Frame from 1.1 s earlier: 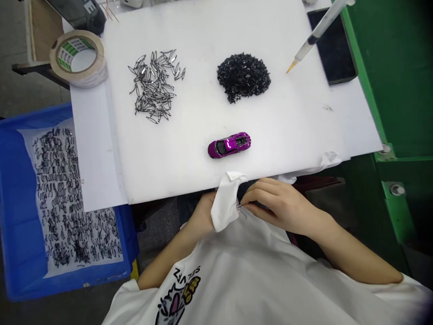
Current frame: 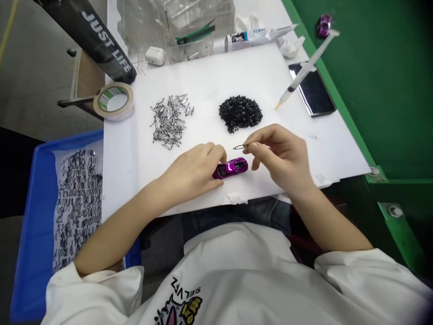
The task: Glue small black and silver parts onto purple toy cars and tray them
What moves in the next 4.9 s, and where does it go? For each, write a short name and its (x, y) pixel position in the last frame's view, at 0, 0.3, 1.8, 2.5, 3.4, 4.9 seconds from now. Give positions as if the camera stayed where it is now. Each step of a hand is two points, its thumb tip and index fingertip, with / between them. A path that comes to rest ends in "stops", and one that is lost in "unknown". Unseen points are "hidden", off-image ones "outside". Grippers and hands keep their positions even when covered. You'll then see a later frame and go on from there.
small silver window part: (239, 147) (230, 154) (226, 163) hidden hidden hidden
left hand: (219, 182)/(221, 166) (218, 171)/(216, 156) (213, 164)/(216, 167) (215, 171)/(217, 163) (212, 173)/(214, 165) unknown
right hand: (250, 149)/(251, 150) (239, 153)/(239, 154) (242, 156)/(235, 144) (231, 171)/(222, 157) (231, 173)/(220, 157) unknown

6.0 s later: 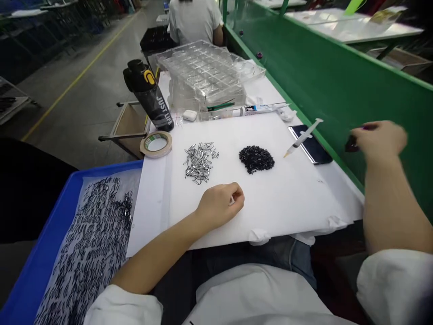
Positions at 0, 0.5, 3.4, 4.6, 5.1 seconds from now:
purple toy car: (357, 139) (256, 204) (252, 191) stops
glue syringe with yellow tip: (302, 138) (302, 138) (309, 181) hidden (291, 185)
left hand: (241, 198)/(241, 201) (243, 198)/(244, 196) (244, 196)/(246, 191) stops
right hand: (351, 126)/(360, 127) (269, 184)/(272, 192) (313, 154)/(295, 188) unknown

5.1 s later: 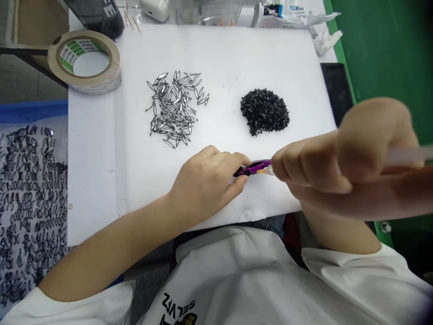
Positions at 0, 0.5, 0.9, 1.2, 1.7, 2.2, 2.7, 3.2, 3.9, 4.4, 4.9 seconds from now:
purple toy car: (254, 168) (255, 168) (256, 171) (255, 169) (256, 169) (256, 168) (256, 168) (256, 169) (256, 179) (253, 176) (253, 176)
glue syringe with yellow tip: (345, 164) (367, 84) stops
small black plastic part: hidden hidden hidden hidden (266, 142) (267, 140) (253, 175) (250, 176) hidden hidden hidden
left hand: (242, 173)/(244, 164) (242, 175)/(247, 167) (242, 178)/(248, 170) (242, 177)/(248, 169) (242, 176)/(247, 168) (242, 176)/(246, 167) (242, 175)/(245, 166) (243, 176)/(246, 167) (238, 187)/(247, 170) (243, 292)/(245, 260) (224, 217)/(222, 202)

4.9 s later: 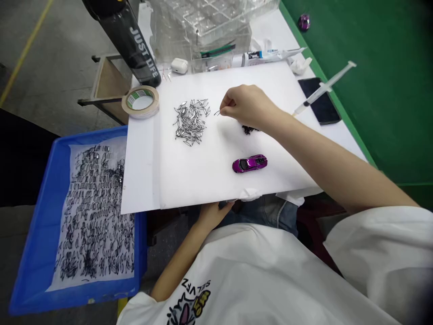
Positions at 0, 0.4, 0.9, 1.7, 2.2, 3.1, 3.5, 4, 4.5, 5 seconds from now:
small silver window part: (218, 112) (212, 129) (229, 156) (260, 205) (262, 210) (295, 168) (258, 149) (252, 152) (250, 157) (250, 158)
left hand: (232, 205)/(230, 194) (229, 216)/(236, 218) (245, 215)/(245, 216) (264, 208)/(263, 211) (263, 216)/(261, 210) (241, 195)/(241, 189) (240, 167)/(238, 151) (245, 155)/(247, 152) (235, 159)/(239, 157) (234, 160)/(240, 158)
right hand: (226, 111)/(222, 114) (218, 127)/(216, 131) (252, 158)/(253, 161) (268, 217)/(266, 215) (266, 210)/(265, 210) (302, 168)/(307, 169) (264, 146)/(262, 148) (258, 151)/(256, 153) (265, 146)/(259, 145) (266, 147)/(257, 147)

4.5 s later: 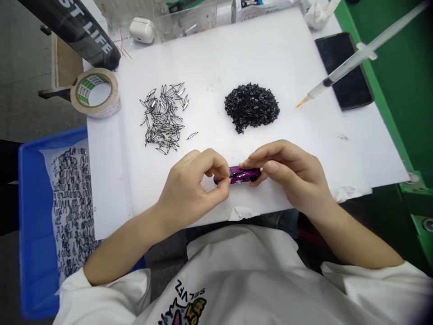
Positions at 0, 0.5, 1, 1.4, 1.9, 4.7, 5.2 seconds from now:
purple toy car: (359, 21) (359, 21) (359, 21) (359, 21) (359, 21) (378, 46) (323, 100)
left hand: (220, 177)/(224, 179) (220, 178)/(227, 180) (224, 183)/(230, 175) (225, 185)/(228, 170) (221, 189)/(226, 172) (227, 179)/(226, 178) (221, 166)/(225, 171)
right hand: (261, 165)/(253, 160) (263, 166)/(251, 163) (256, 176)/(246, 170) (244, 184)/(234, 168) (247, 186)/(234, 165) (374, 46)/(379, 42) unknown

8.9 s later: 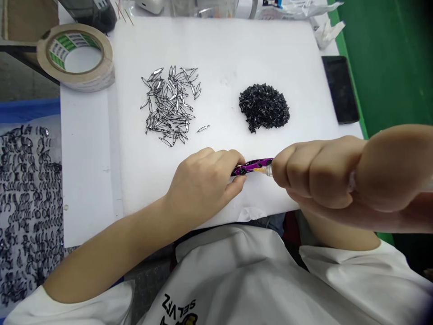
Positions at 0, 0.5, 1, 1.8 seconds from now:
glue syringe with yellow tip: (342, 178) (358, 126) (372, 84) (383, 78)

